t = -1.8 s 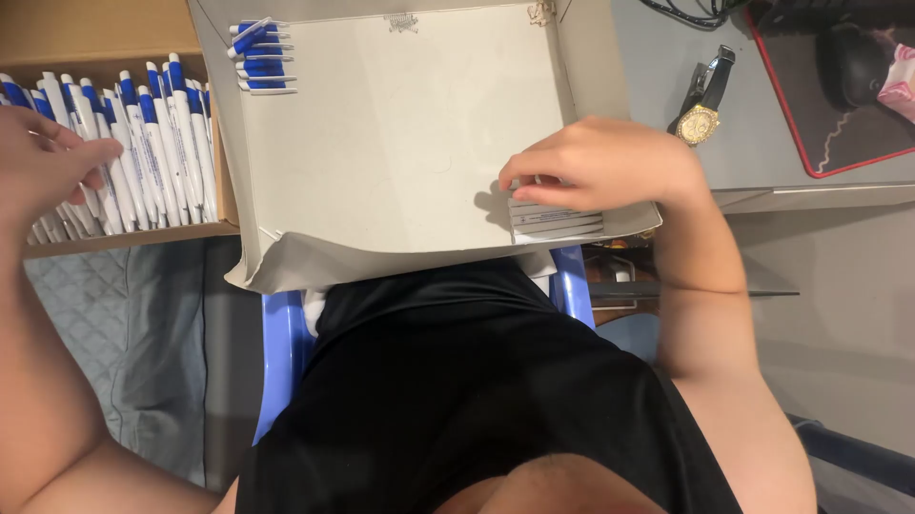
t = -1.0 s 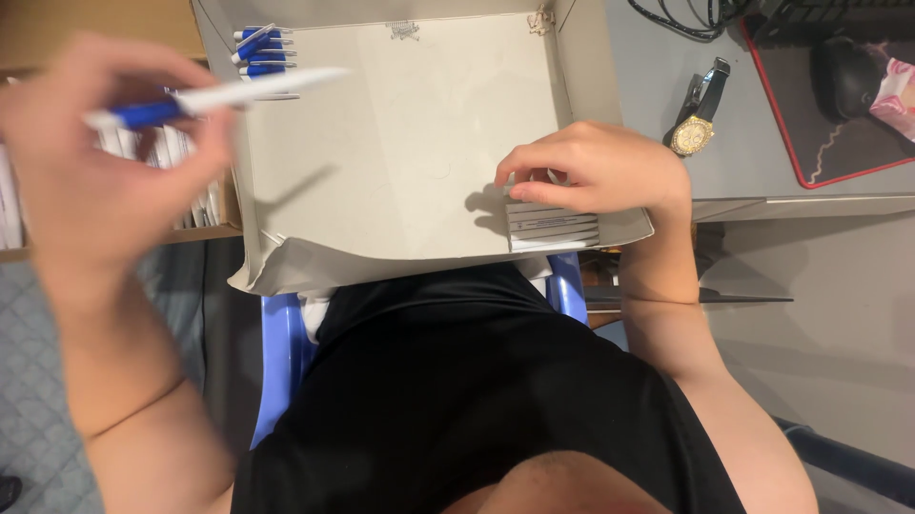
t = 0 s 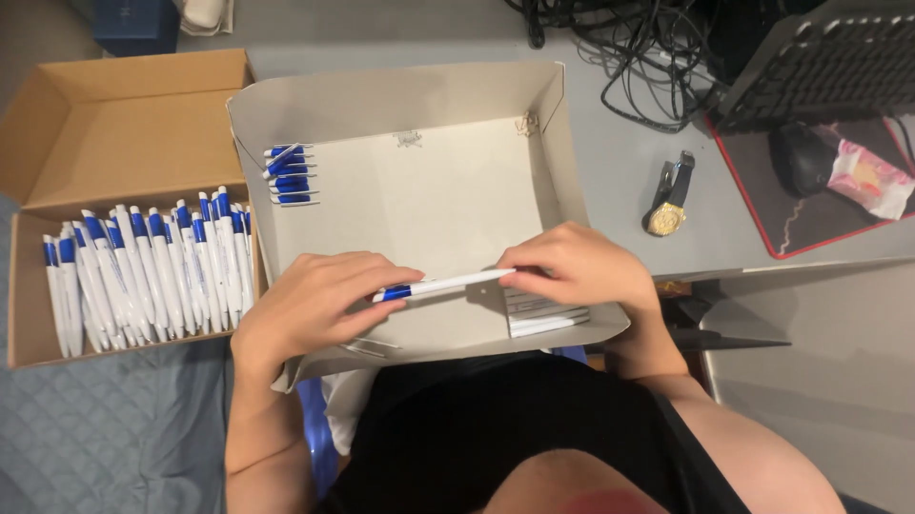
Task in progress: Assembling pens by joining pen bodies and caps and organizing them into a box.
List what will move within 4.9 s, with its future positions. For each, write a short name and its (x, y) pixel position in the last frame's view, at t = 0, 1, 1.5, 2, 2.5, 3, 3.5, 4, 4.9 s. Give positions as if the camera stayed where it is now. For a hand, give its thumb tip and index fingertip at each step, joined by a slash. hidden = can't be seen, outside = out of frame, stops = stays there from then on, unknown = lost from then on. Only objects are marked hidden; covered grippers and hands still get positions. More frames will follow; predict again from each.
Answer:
white pen barrel: (463, 280) (483, 240) (476, 236) (474, 225) (474, 226) (474, 227) (475, 222) stops
blue pen cap with white clip: (395, 293) (413, 249) (409, 239) (409, 233) (409, 235) (412, 239) (412, 231) stops
left hand: (402, 300)/(420, 281) (404, 263)/(417, 239) (398, 250)/(410, 231) (398, 244)/(410, 227) (400, 247)/(413, 239) (394, 245)/(415, 245) (395, 233)/(401, 262) (396, 246)/(409, 220) (395, 233)/(407, 246)
right hand: (506, 278)/(496, 282) (512, 238)/(528, 255) (512, 229)/(538, 260) (518, 215)/(508, 237) (515, 211)/(516, 237) (511, 214)/(510, 236) (514, 221)/(499, 220) (521, 207)/(512, 227) (513, 216)/(502, 221)

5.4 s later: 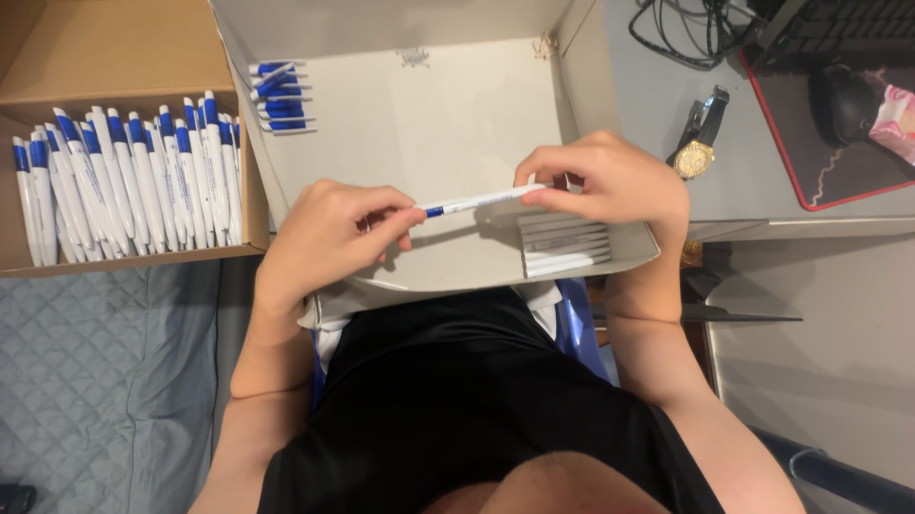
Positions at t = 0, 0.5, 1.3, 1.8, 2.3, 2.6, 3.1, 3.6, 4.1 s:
white pen barrel: (493, 197) (485, 192) (477, 189) (484, 189) (478, 186) (477, 187) (475, 192) (487, 191) (487, 189)
blue pen cap with white clip: (432, 211) (423, 207) (412, 198) (417, 199) (412, 197) (412, 195) (412, 201) (414, 205) (415, 198)
left hand: (410, 214)/(420, 226) (420, 221)/(426, 179) (402, 208)/(417, 190) (405, 200)/(423, 194) (411, 226)/(422, 186) (410, 214)/(422, 189) (412, 213)/(422, 204) (412, 212)/(425, 208) (421, 229)/(430, 188)
right hand: (529, 195)/(520, 189) (527, 176)/(525, 196) (516, 183)/(512, 192) (516, 193)/(506, 183) (519, 179)/(511, 188) (519, 173)/(522, 199) (515, 185)/(517, 196) (517, 195)/(518, 183) (514, 187)/(518, 184)

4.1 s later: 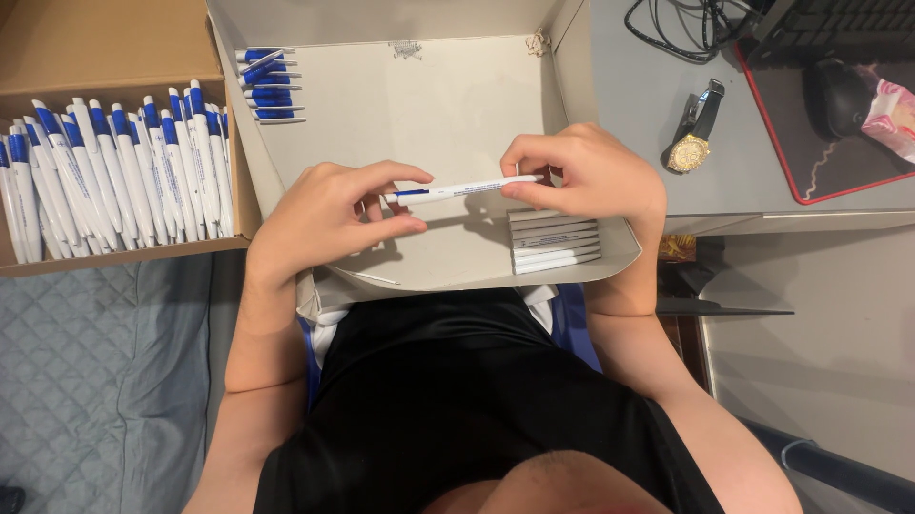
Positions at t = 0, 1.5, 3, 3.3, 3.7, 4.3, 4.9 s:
left hand: (416, 226)/(426, 184) (408, 212)/(421, 202) (413, 208)/(425, 190) (412, 209)/(426, 193) (409, 204)/(425, 203) (412, 211)/(431, 196) (408, 216)/(419, 188)

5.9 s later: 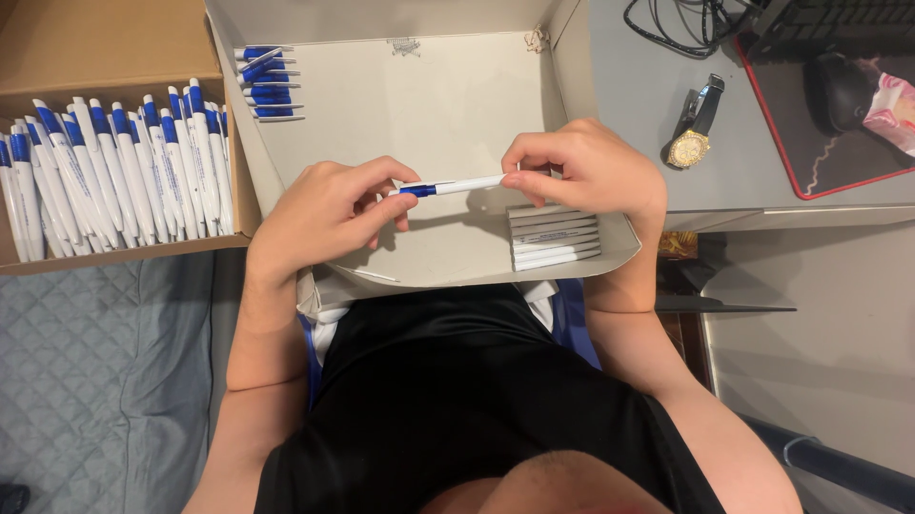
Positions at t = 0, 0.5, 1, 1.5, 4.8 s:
white pen barrel: (479, 181) (489, 182) (491, 172) (494, 135) (490, 157)
blue pen cap with white clip: (416, 190) (422, 194) (413, 183) (387, 144) hidden
left hand: (403, 201)/(416, 198) (404, 193)/(413, 217) (395, 173)/(399, 218) (369, 152)/(381, 148) unknown
right hand: (512, 176)/(514, 184) (509, 187)/(511, 176) (514, 176)/(513, 168) (523, 155)/(515, 153) (505, 178)/(511, 181)

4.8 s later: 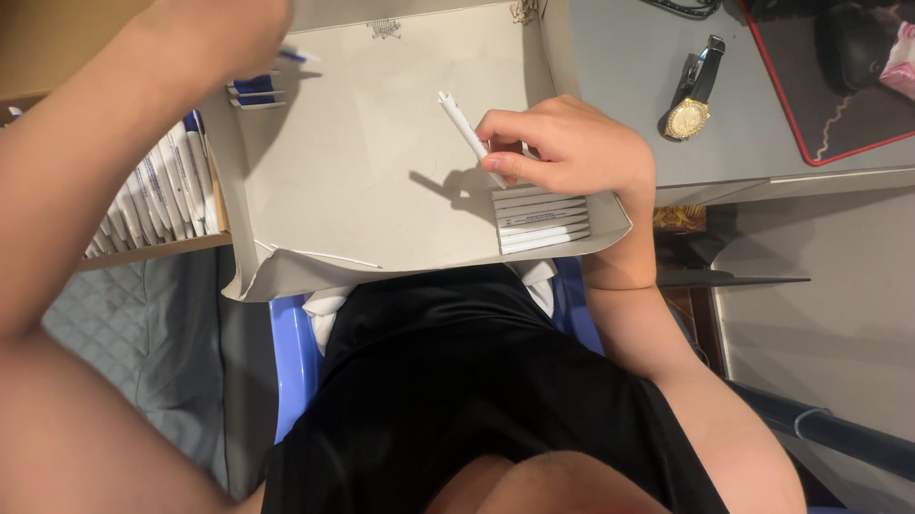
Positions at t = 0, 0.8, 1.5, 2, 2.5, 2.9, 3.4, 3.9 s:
white pen barrel: (470, 137) (476, 136) (476, 140) (480, 141) (474, 178) (470, 180) hidden hidden
blue pen cap with white clip: hidden (269, 77) (261, 105) (256, 107) (247, 111) stops
thin white ink refill: hidden hidden hidden hidden hidden hidden (414, 198) (391, 204)
right hand: (488, 159)/(495, 162) (489, 158)/(495, 161) (490, 162)/(495, 164) (500, 163)/(507, 162) (499, 183)/(498, 181) (487, 179)/(460, 167) (435, 199)/(412, 186) (440, 187)/(442, 177)

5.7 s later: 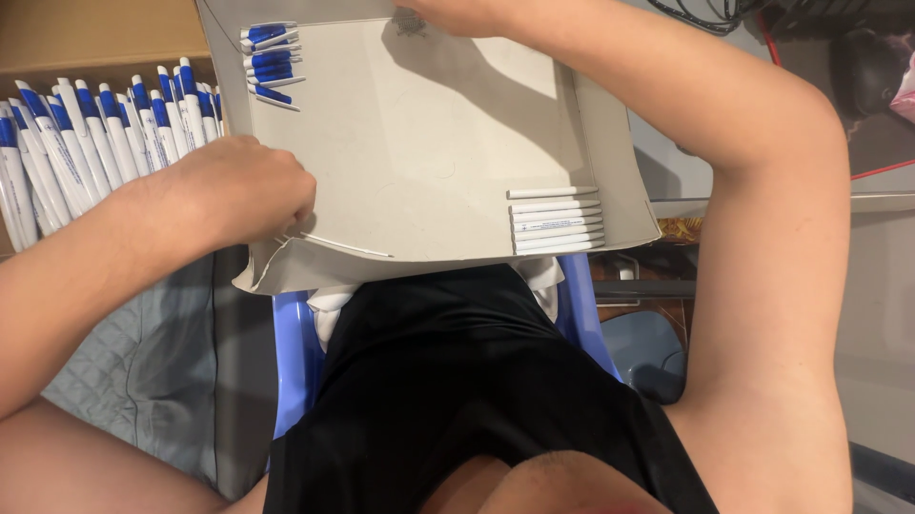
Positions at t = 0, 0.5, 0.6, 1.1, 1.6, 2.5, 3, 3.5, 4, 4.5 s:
white pen with blue cap: hidden hidden hidden hidden hidden hidden hidden hidden (24, 138) (24, 64)
left hand: (227, 217)/(268, 209) (271, 180)/(272, 178) (269, 178)/(270, 179) (263, 151)/(267, 162) (306, 135)/(283, 123) (127, 175)/(76, 127) (93, 159)/(53, 145) (70, 146)/(48, 164) (16, 118)/(26, 146) outside/(38, 96)

